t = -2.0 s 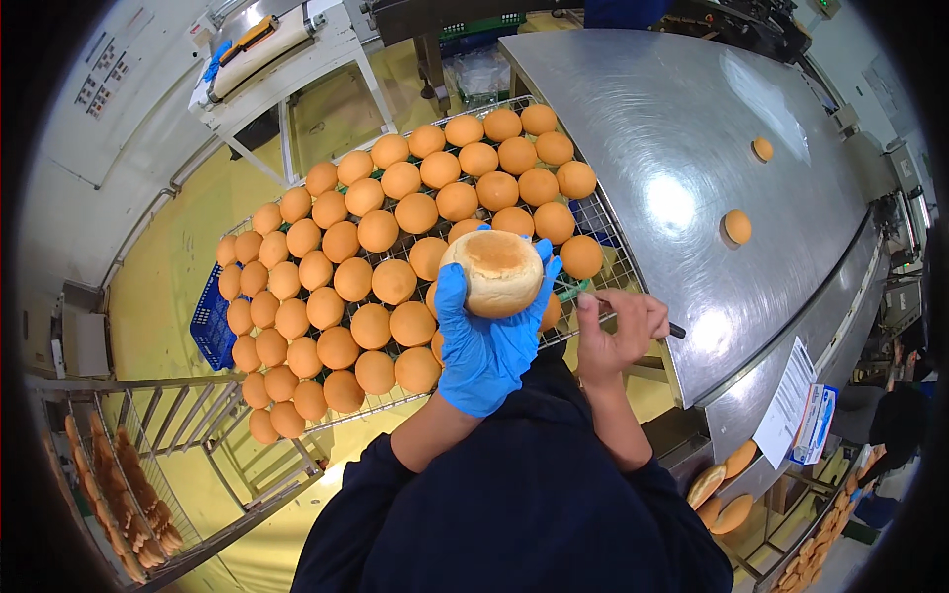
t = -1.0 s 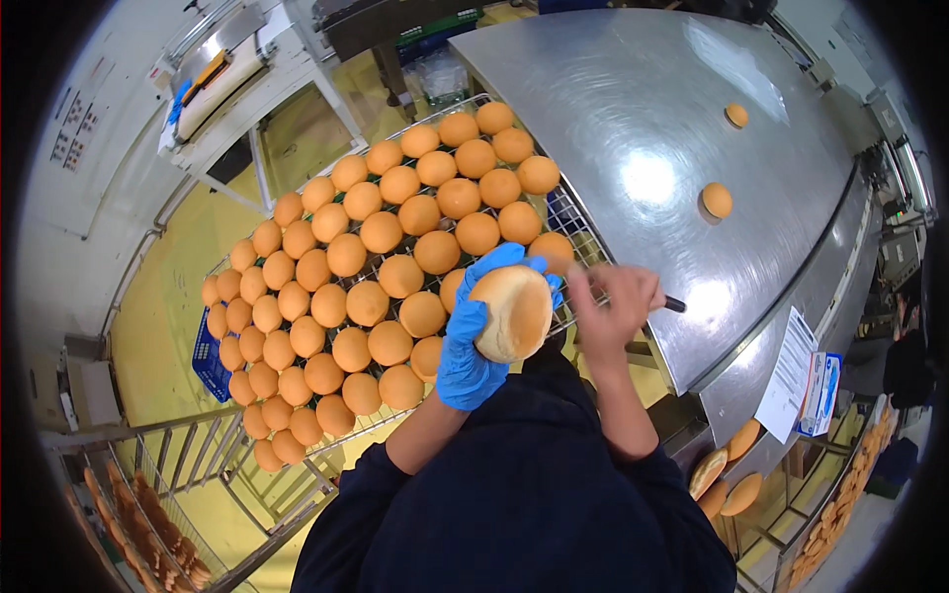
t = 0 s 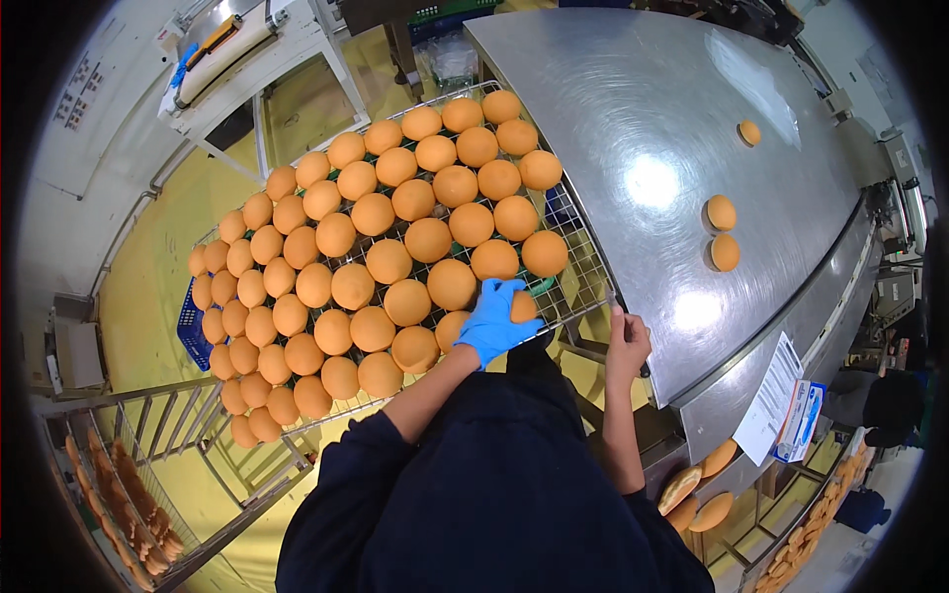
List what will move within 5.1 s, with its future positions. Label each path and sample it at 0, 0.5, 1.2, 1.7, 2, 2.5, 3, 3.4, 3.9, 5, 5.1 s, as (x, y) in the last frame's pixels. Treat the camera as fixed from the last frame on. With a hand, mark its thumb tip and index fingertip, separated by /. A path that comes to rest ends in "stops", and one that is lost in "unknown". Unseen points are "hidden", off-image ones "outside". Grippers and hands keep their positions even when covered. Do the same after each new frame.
black-handled knife: (626, 329) (560, 317) (506, 362) (518, 342) (555, 300) (532, 347) (630, 325) (679, 371) (631, 308) (572, 329) (536, 364)
round golden bun: (519, 307) (408, 336) (415, 332) (431, 326) (438, 304) (439, 297) (512, 316) (710, 166) stops
round golden bun: (544, 254) (544, 254) (544, 254) (544, 254) (544, 254) (544, 254) (544, 254) (550, 246) (555, 268) (451, 340) (452, 345)
left hand: (539, 325)/(525, 285) (340, 350)/(405, 261) (363, 358)/(408, 267) (384, 356)/(423, 266) (352, 283)/(437, 250) (350, 283)/(434, 252) (491, 285)/(526, 289) (593, 263)/(581, 227) (552, 244)/(569, 234) (416, 368)/(467, 272) (424, 373)/(464, 278)
right hand: (614, 310)/(615, 320) (504, 308)/(533, 312) (467, 347)/(491, 344) (479, 318)/(500, 321) (523, 285)/(537, 289) (488, 343)/(511, 344) (605, 301)/(617, 309) (673, 347)/(673, 359) (595, 295)/(611, 301) (505, 309)/(535, 311) (486, 359)/(515, 358)

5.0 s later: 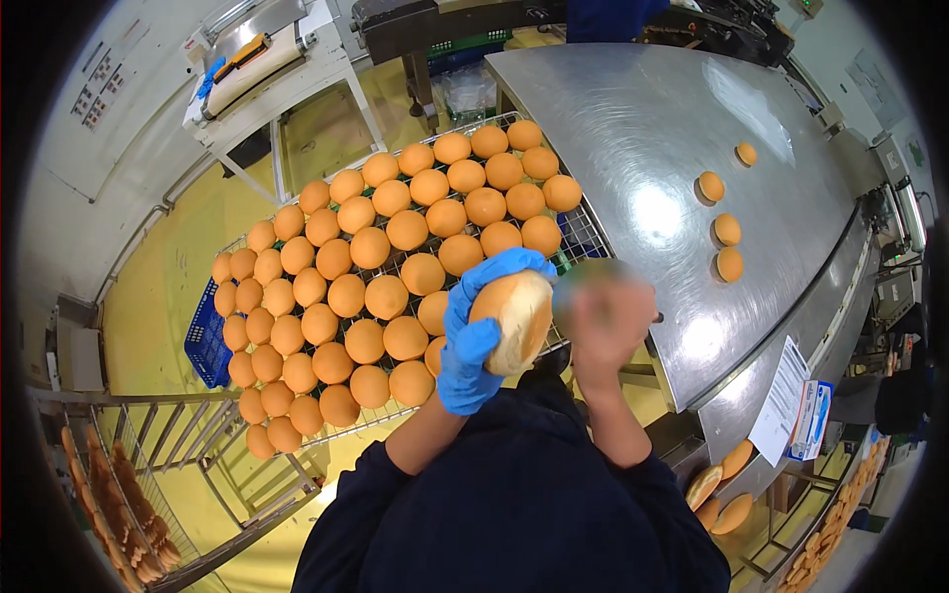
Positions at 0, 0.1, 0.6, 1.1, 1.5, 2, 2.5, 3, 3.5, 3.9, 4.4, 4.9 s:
black-handled knife: (611, 311) (583, 341) (603, 288) (629, 268) (708, 341) (684, 335) (645, 333) (594, 315) (590, 303) (608, 321) (648, 343) (677, 397)
round golden bun: (510, 320) (511, 325) (504, 324) (533, 323) (650, 269) (706, 206) stops
round golden bun: (541, 236) (541, 236) (541, 236) (541, 236) (541, 236) (586, 293) (557, 301) (501, 325) (498, 327) (485, 301) (536, 310) (662, 283)
left hand: (493, 330)/(526, 258) (499, 336)/(524, 262) (455, 296)/(506, 250) (505, 285)/(541, 263) (617, 255)/(638, 276) (596, 313)/(599, 279) (525, 292)/(558, 249) (477, 325)/(511, 264) (489, 351)/(508, 268) (444, 266)/(510, 240) (511, 268)/(564, 263) (653, 270)/(670, 295)
right hand: (552, 296)/(578, 299) (540, 339)/(564, 337) (569, 276)/(585, 281) (582, 257)/(601, 260) (697, 325)/(699, 335) (668, 319)/(674, 328) (593, 321)/(616, 324) (543, 316)/(568, 317) (554, 287)/(571, 294) (576, 309)/(593, 316) (596, 316)/(619, 324) (672, 373)/(671, 387)

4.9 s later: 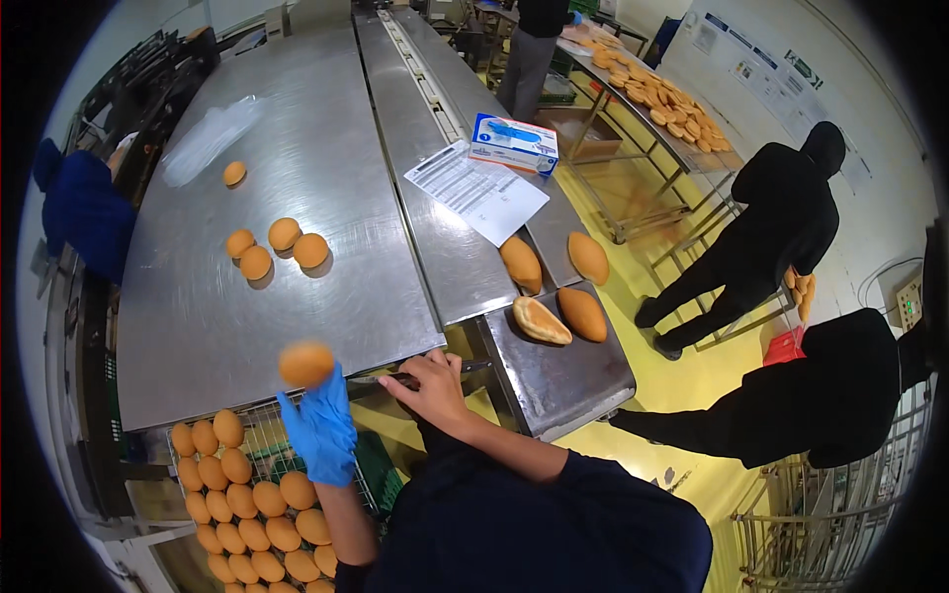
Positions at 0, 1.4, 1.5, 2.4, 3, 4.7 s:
black-handled knife: (415, 375) (385, 410) (391, 471) (327, 457) (329, 519) (322, 486)
round golden bun: (305, 363) (404, 242) stops
round golden bun: hidden (319, 513) (307, 516) outside outside outside
left hand: (282, 392)/(312, 366) (280, 542)/(273, 465) (270, 543)/(263, 469) (266, 585)/(266, 527) outside/(257, 536) outside/(262, 534)
right hand: (386, 384)/(404, 378) (348, 427)/(371, 419) (347, 502)/(366, 486) (304, 479)/(311, 463) (322, 541)/(322, 522) (320, 516)/(321, 501)

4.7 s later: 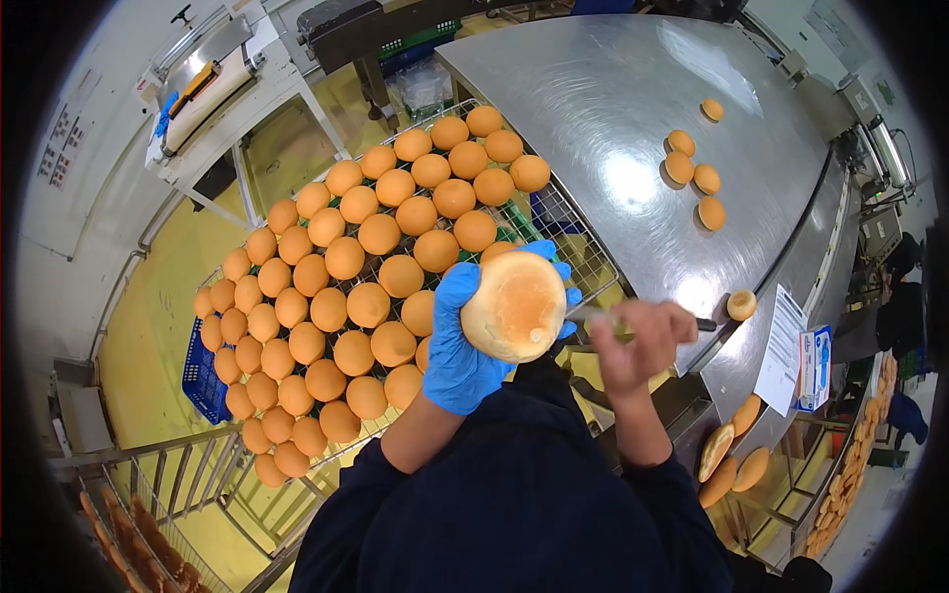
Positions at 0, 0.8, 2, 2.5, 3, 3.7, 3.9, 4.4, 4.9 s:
black-handled knife: (635, 319) (709, 320) (628, 313) (605, 302) (609, 298) (610, 292) (605, 321) (636, 293) (692, 327)
round golden bun: (513, 307) (647, 262) (697, 186) stops
round golden bun: (500, 254) (500, 254) (508, 301) (509, 298) (502, 298) (495, 293) (501, 295) (546, 296) (677, 165)
left hand: (459, 264)/(542, 250) (612, 255)/(635, 274) (451, 273)/(518, 246) (473, 292)/(511, 236) (488, 306)/(496, 235) (429, 254)/(514, 231) (436, 257)/(517, 236) (522, 251)/(568, 252) (615, 200)/(595, 193)
right hand: (583, 317)/(611, 319) (699, 302)/(700, 310) (567, 311)/(596, 313) (545, 297)/(572, 294) (551, 285)/(577, 286) (579, 288)/(597, 289) (568, 321)/(591, 316) (583, 292)/(607, 287) (678, 311)/(684, 322)

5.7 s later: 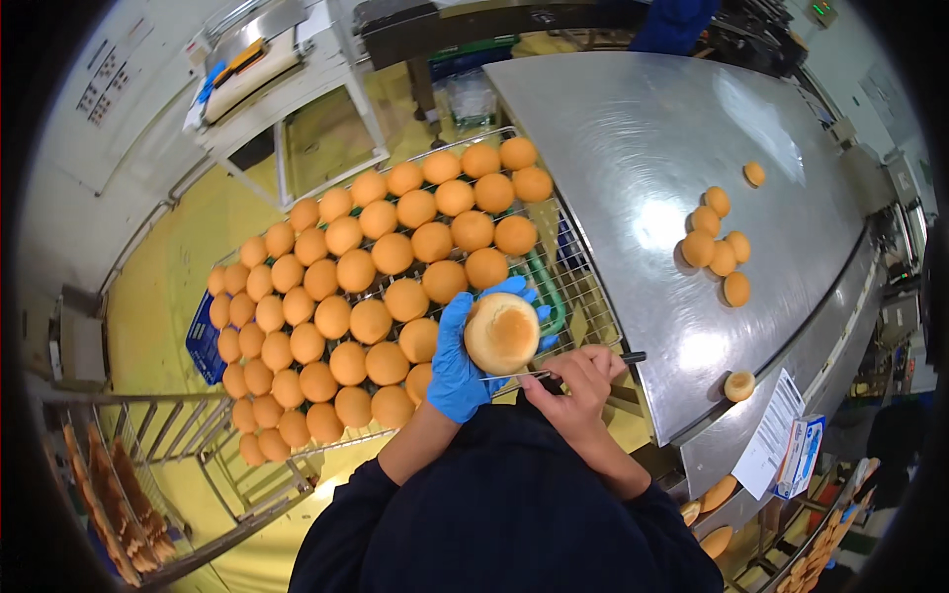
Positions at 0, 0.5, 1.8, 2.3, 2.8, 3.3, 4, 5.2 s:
black-handled knife: (560, 372) (569, 383) (655, 383) (656, 368) (605, 326) (573, 366) (390, 348) (476, 380)
round golden bun: (501, 332) (435, 389) (583, 310) (688, 186) stops
round golden bun: (486, 268) (486, 268) (486, 268) (527, 321) (473, 364) (440, 369) (275, 412) (323, 392)
left hand: (462, 293)/(517, 284) (413, 340)/(476, 324) (554, 294)/(586, 302) (540, 335)/(536, 303) (423, 334)/(488, 292) (373, 339)/(447, 293) (253, 408)/(260, 355) (272, 379)/(323, 326)
right hand: (525, 373)/(545, 370) (520, 373)/(542, 376) (646, 362)/(648, 369) (646, 348)/(647, 358) (553, 333)/(577, 333) (524, 365)/(549, 366) (374, 343)/(383, 336) (439, 386)/(458, 378)

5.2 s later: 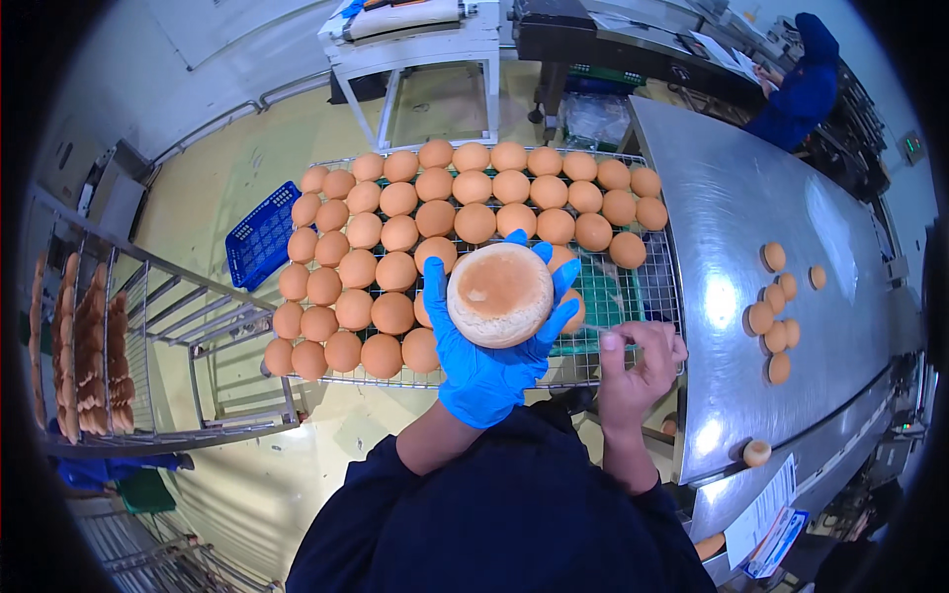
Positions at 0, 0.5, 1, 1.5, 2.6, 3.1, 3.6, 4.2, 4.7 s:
black-handled knife: (630, 338) (648, 369) (662, 397) (685, 433) (540, 370) (516, 335) (519, 341) (529, 341) (509, 336)
round golden bun: (500, 295) (510, 307) (563, 316) (642, 336) (407, 329) (384, 378) (356, 383) (369, 375) (340, 388)
left hand: (427, 266)/(517, 235) (425, 308)/(484, 233) (477, 294)/(542, 240) (578, 288)/(633, 260) (378, 309)/(417, 270) (337, 363)/(361, 307) (343, 377)/(347, 339) (341, 372)/(348, 342) (322, 392)/(321, 364)
right hand: (593, 335)/(612, 332) (597, 344)/(613, 352) (610, 366)/(635, 371) (649, 388)/(668, 404) (557, 299)/(543, 322) (512, 295)/(508, 323) (508, 297)/(504, 323) (525, 296)/(517, 319) (500, 300)/(498, 320)

